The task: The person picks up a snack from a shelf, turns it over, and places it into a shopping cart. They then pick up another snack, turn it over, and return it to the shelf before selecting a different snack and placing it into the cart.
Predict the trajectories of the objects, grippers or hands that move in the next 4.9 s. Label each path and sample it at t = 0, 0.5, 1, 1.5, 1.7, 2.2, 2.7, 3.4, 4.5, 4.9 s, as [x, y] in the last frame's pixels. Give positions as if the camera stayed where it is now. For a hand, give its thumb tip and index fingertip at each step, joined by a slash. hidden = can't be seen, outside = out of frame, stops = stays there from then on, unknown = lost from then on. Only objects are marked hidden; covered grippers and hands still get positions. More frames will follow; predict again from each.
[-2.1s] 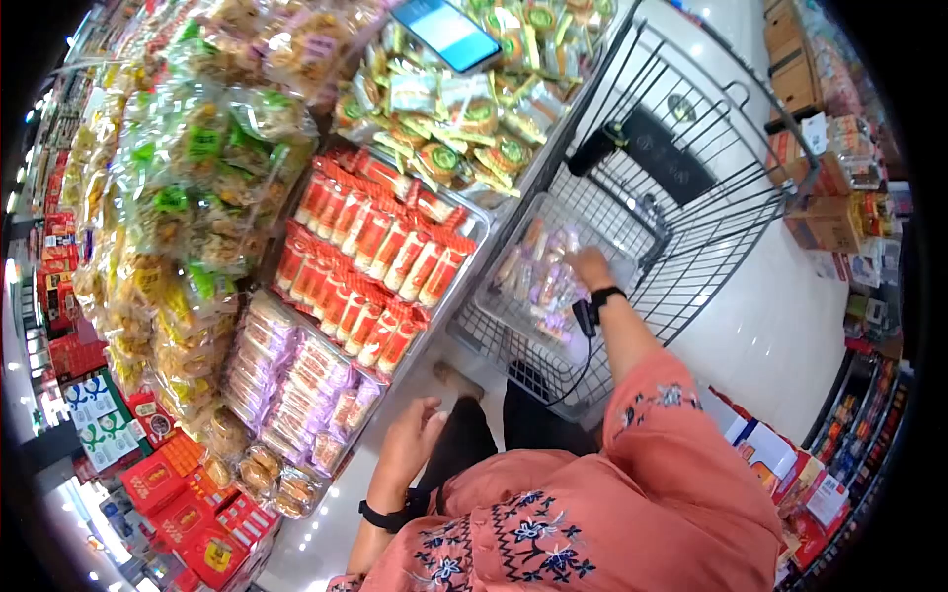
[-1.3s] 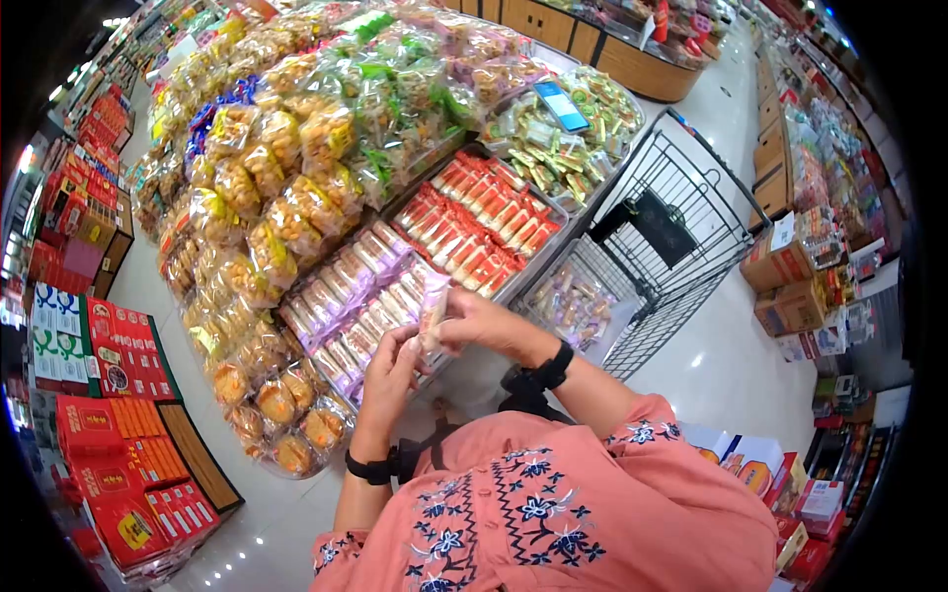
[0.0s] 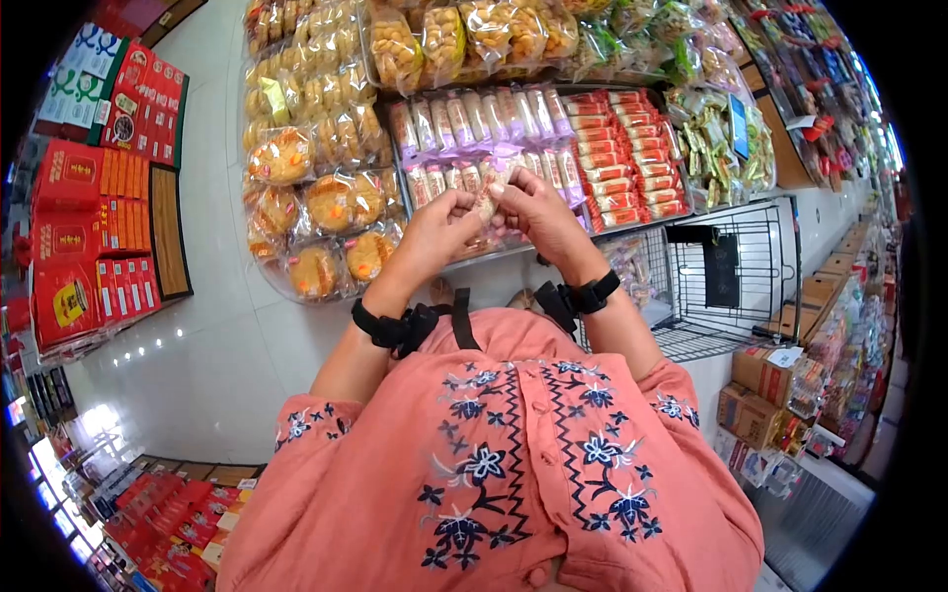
purple-wrapped snack bar: [492, 194] [475, 198] [478, 194] [461, 188] [451, 183] [440, 181] [435, 182] [434, 182] [433, 182] [444, 189]
left hand: [481, 216]/[480, 205] [472, 221]/[465, 209] [463, 221]/[456, 203] [439, 183]/[442, 158] [426, 179]/[415, 156] [427, 212]/[408, 197] [427, 214]/[411, 199] [428, 218]/[407, 188] [435, 217]/[416, 187] [483, 216]/[479, 190]
right hand: [494, 187]/[500, 193] [483, 186]/[489, 199] [493, 186]/[489, 185] [475, 211]/[478, 201] [461, 200]/[468, 206] [442, 199]/[458, 204] [437, 198]/[451, 192] [439, 198]/[448, 197] [446, 197]/[456, 192] [506, 187]/[503, 189]

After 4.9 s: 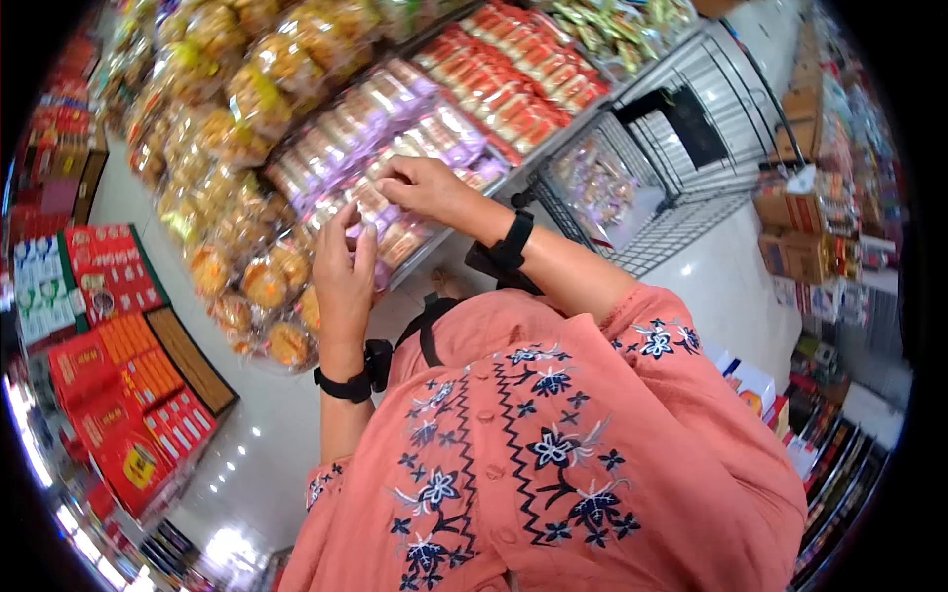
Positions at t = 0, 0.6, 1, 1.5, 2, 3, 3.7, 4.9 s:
purple-wrapped snack bar: hidden hidden hidden hidden [631, 164] [416, 178] [359, 196] [376, 186]
left hand: [368, 231]/[354, 208] [532, 199]/[527, 189] [569, 213]/[561, 205] [566, 225]/[557, 218] [565, 219]/[555, 208] [373, 198]/[376, 182] [347, 244]/[350, 242] [329, 253]/[319, 248]
right hand: [382, 186]/[385, 187] [638, 140]/[631, 140] [605, 182]/[600, 187] [583, 195]/[589, 202] [636, 161]/[628, 166] [438, 179]/[425, 156] [366, 188]/[363, 185] [370, 199]/[376, 199]

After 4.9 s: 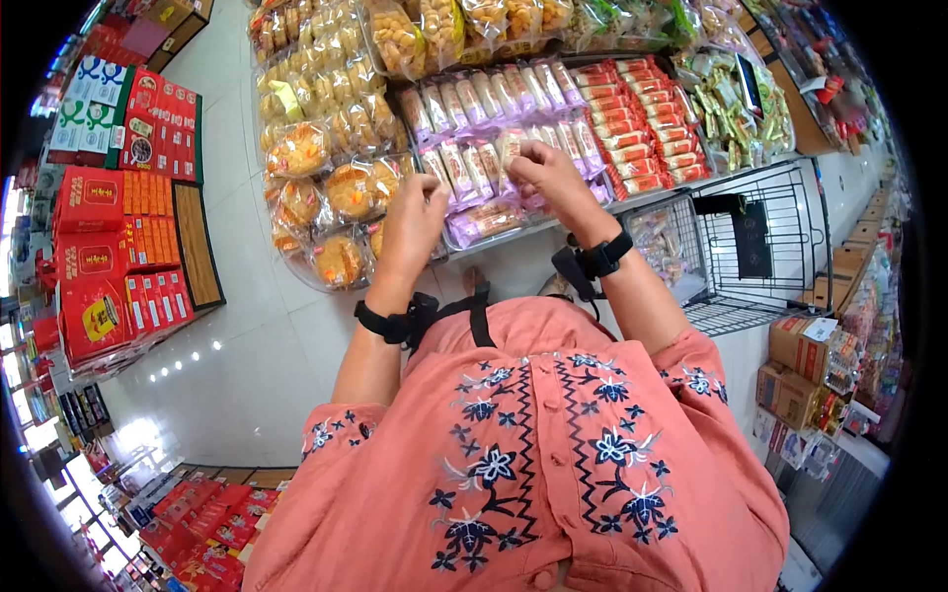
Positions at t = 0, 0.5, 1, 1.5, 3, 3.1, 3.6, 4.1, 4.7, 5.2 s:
purple-wrapped snack bar: [511, 155] [474, 159] stops
left hand: [445, 189]/[433, 181] [454, 192]/[427, 166] [462, 195]/[429, 166] [463, 195]/[432, 167] [451, 187]/[430, 165] [468, 182]/[448, 162] [623, 226]/[618, 218] [659, 252]/[650, 244] [651, 254]/[643, 246] [681, 250]/[672, 240]
right hand: [507, 163]/[507, 166] [475, 167]/[486, 153] [478, 165]/[487, 157] [477, 165]/[481, 161] [508, 163]/[509, 161] [527, 161]/[521, 161] [684, 201]/[674, 198] [673, 267]/[666, 269] [645, 274]/[639, 275] [707, 264]/[703, 251]

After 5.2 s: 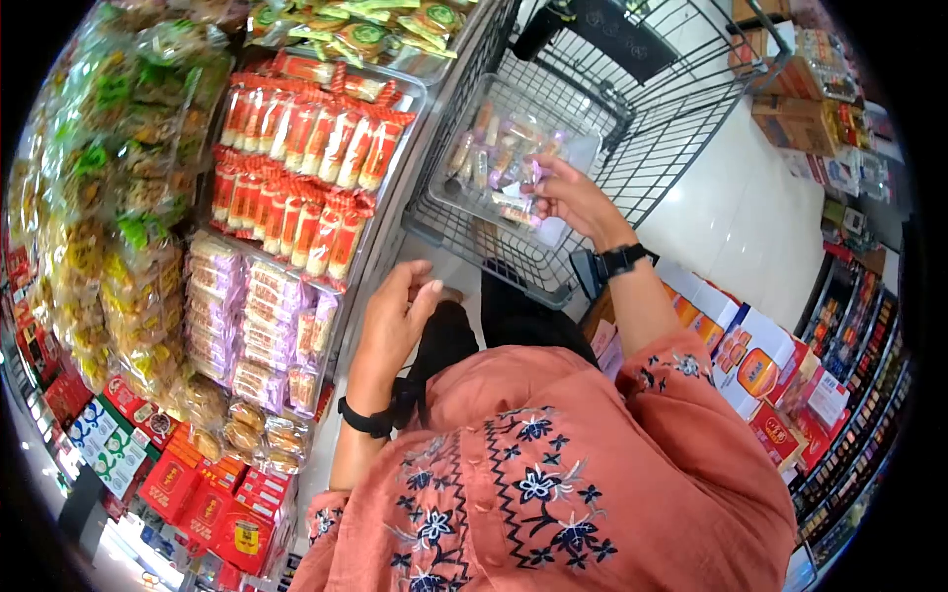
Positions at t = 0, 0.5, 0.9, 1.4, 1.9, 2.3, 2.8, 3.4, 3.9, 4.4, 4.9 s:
purple-wrapped snack bar: [538, 181] [357, 255] [257, 332] [244, 369] [248, 384] [246, 390] [248, 392] [249, 338] [258, 338] [264, 337] [266, 331]
left hand: [438, 285]/[427, 268] [345, 330]/[300, 294] [257, 421]/[257, 379] [247, 442]/[250, 412] [245, 452]/[251, 434] [228, 459]/[234, 440] [220, 456]/[231, 440] outside outside outside [243, 430]/[224, 423]
right hand: [540, 184]/[529, 159] [332, 348]/[307, 296] [235, 391]/[239, 375] [225, 430]/[234, 417] [210, 428]/[216, 414] [228, 425]/[232, 417] [248, 449]/[228, 422] [242, 398]/[241, 370] [251, 386]/[264, 379] [260, 381]/[273, 375] [267, 374]/[283, 364]

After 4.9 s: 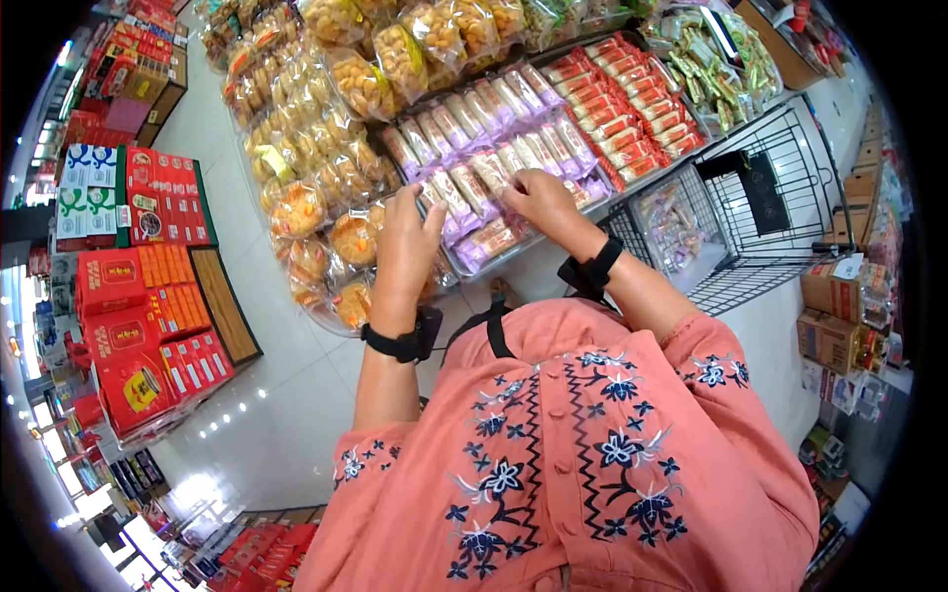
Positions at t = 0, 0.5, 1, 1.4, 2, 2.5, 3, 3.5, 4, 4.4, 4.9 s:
purple-wrapped snack bar: hidden hidden hidden hidden hidden hidden hidden hidden [733, 228] [708, 188] [609, 144]
left hand: [442, 205]/[414, 186] [454, 215]/[427, 192] [459, 214]/[424, 183] [458, 214]/[426, 181] [465, 190]/[455, 176] [627, 214]/[616, 219] [674, 230]/[662, 230] [669, 237]/[655, 235] [698, 221]/[688, 206] [690, 190]/[678, 165] [572, 167]/[581, 181]
right hand: [505, 191]/[519, 199] [496, 190]/[497, 173] [493, 192]/[492, 169] [494, 192]/[490, 168] [551, 169]/[551, 170] [694, 209]/[688, 210] [703, 241]/[705, 243] [697, 239]/[694, 240] [751, 242]/[746, 236] [745, 196]/[735, 190] [632, 142]/[613, 137]

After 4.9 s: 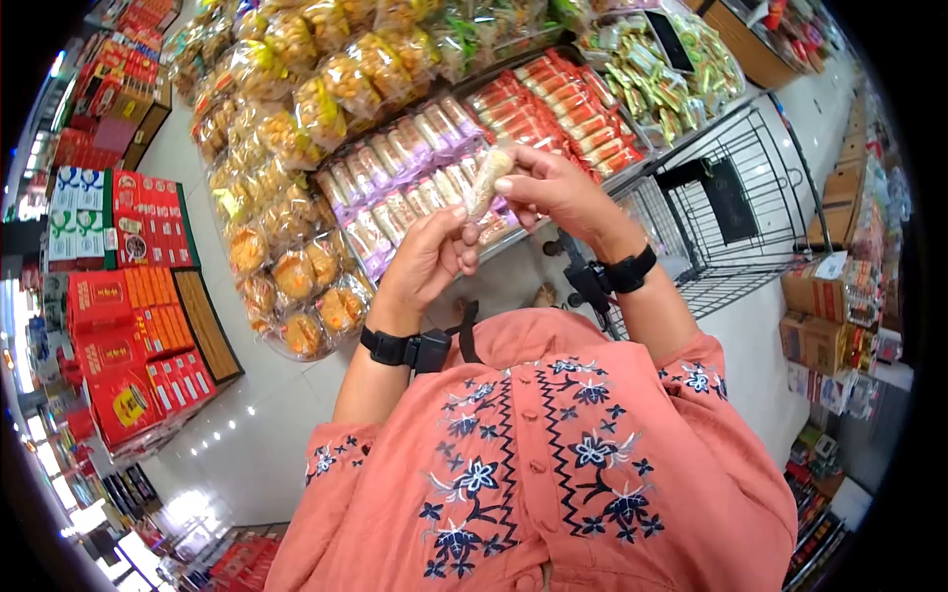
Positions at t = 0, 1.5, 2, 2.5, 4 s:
purple-wrapped snack bar: [487, 182] [444, 205] [420, 200] stops
left hand: [454, 209]/[465, 220] [430, 239]/[432, 245] [373, 253]/[350, 241] [381, 257]/[357, 240] [385, 260]/[359, 242]
right hand: [501, 180]/[490, 175] [435, 206]/[447, 213] [421, 208]/[435, 195] [419, 207]/[432, 197] [420, 210]/[407, 184]

